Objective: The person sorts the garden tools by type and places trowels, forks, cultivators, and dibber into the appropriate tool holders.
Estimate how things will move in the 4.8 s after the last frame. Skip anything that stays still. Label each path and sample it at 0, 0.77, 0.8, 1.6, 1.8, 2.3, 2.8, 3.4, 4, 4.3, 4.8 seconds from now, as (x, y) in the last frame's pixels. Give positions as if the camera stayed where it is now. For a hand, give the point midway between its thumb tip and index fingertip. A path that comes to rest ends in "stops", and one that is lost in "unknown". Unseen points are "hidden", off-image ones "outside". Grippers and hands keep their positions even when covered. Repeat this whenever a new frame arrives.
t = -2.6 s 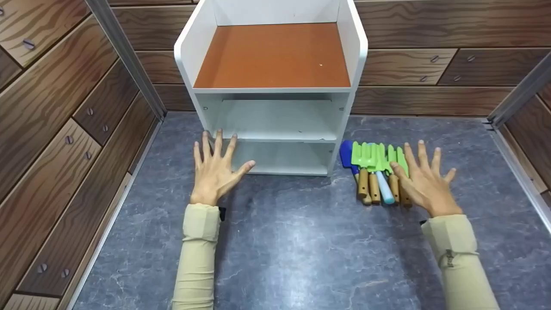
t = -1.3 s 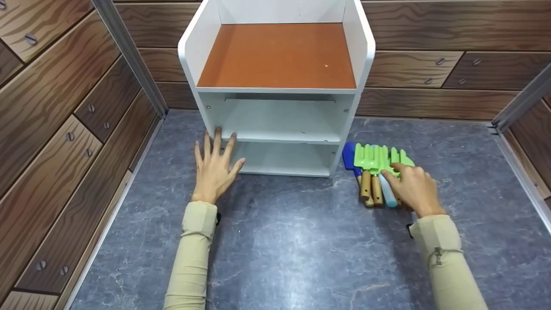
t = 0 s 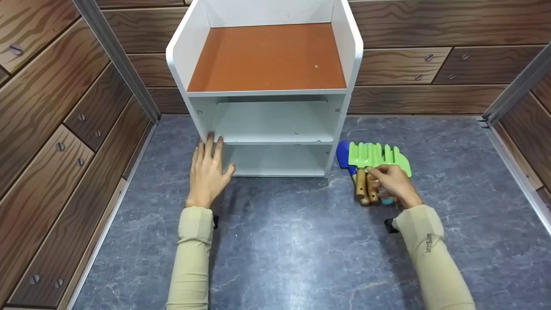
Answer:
right hand: (373, 175) (374, 173) (374, 174) (366, 182) (365, 184) (368, 179) (369, 177) stops

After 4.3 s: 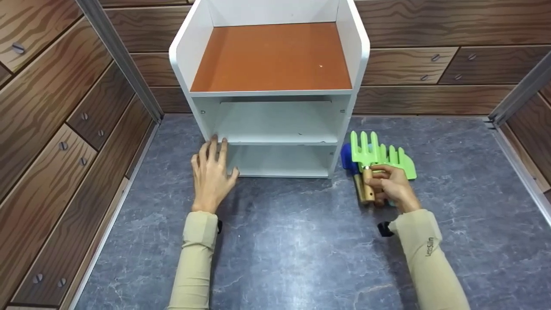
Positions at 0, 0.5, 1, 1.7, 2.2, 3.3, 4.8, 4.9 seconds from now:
green hand fork with wooden handle: (367, 164) (366, 163) (365, 161) (364, 161) (363, 161) (360, 159) (347, 161) (346, 161)
right hand: (372, 178) (372, 175) (372, 175) (370, 176) (370, 175) (365, 172) (355, 174) (355, 175)

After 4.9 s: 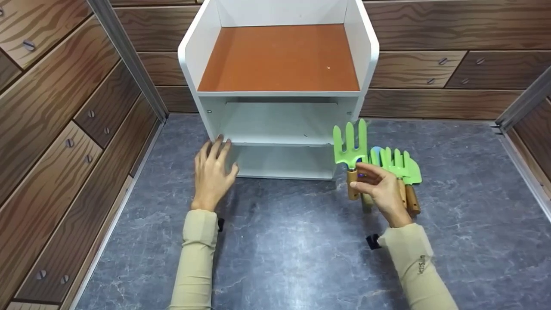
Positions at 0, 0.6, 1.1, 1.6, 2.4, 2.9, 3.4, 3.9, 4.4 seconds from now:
green hand fork with wooden handle: (351, 164) (339, 159) (323, 149) (310, 143) (283, 121) (270, 106) (263, 90) (246, 78) (246, 65)
right hand: (360, 177) (348, 172) (334, 164) (322, 158) (297, 141) (284, 127) (276, 109) (257, 93) (255, 78)

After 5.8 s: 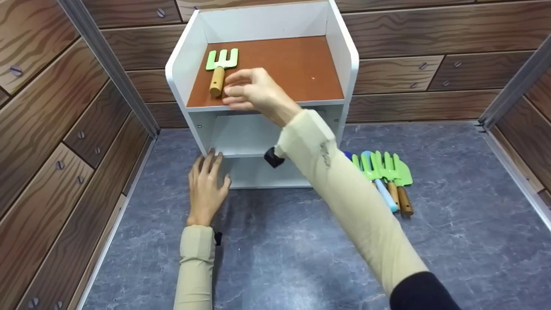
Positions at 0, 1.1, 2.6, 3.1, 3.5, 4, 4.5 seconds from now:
right hand: (235, 93) (269, 124) (310, 142) (319, 143) (325, 149) (331, 153) (337, 157)

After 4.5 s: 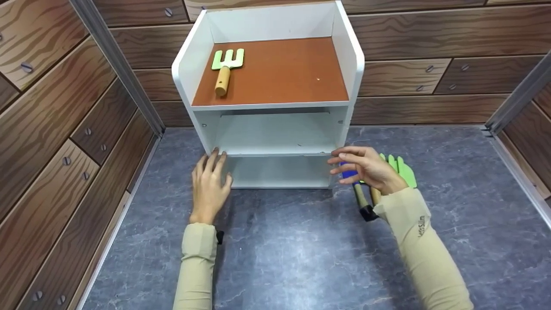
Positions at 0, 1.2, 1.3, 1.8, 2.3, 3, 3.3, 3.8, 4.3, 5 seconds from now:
right hand: (341, 159) (358, 163) (359, 164) (367, 167) (376, 173) (385, 181) (384, 182) (379, 187) (377, 195) (383, 188)

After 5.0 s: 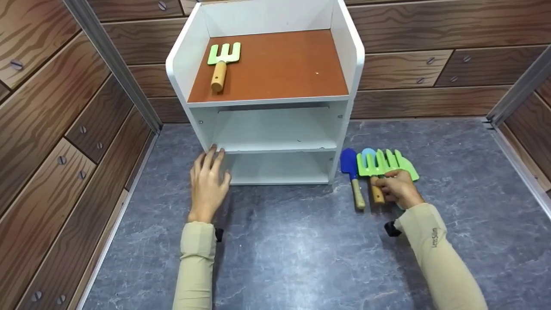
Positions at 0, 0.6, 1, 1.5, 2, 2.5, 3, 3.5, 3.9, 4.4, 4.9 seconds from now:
green hand fork with wooden handle: (373, 176) (371, 174) (370, 173) (367, 170) (368, 170) (370, 169) (370, 168) (371, 167) (367, 165) (365, 161) (354, 154)
right hand: (383, 182) (377, 183) (379, 182) (375, 183) (376, 185) (376, 184) (376, 183) (378, 183) (376, 182) (373, 177) (363, 171)

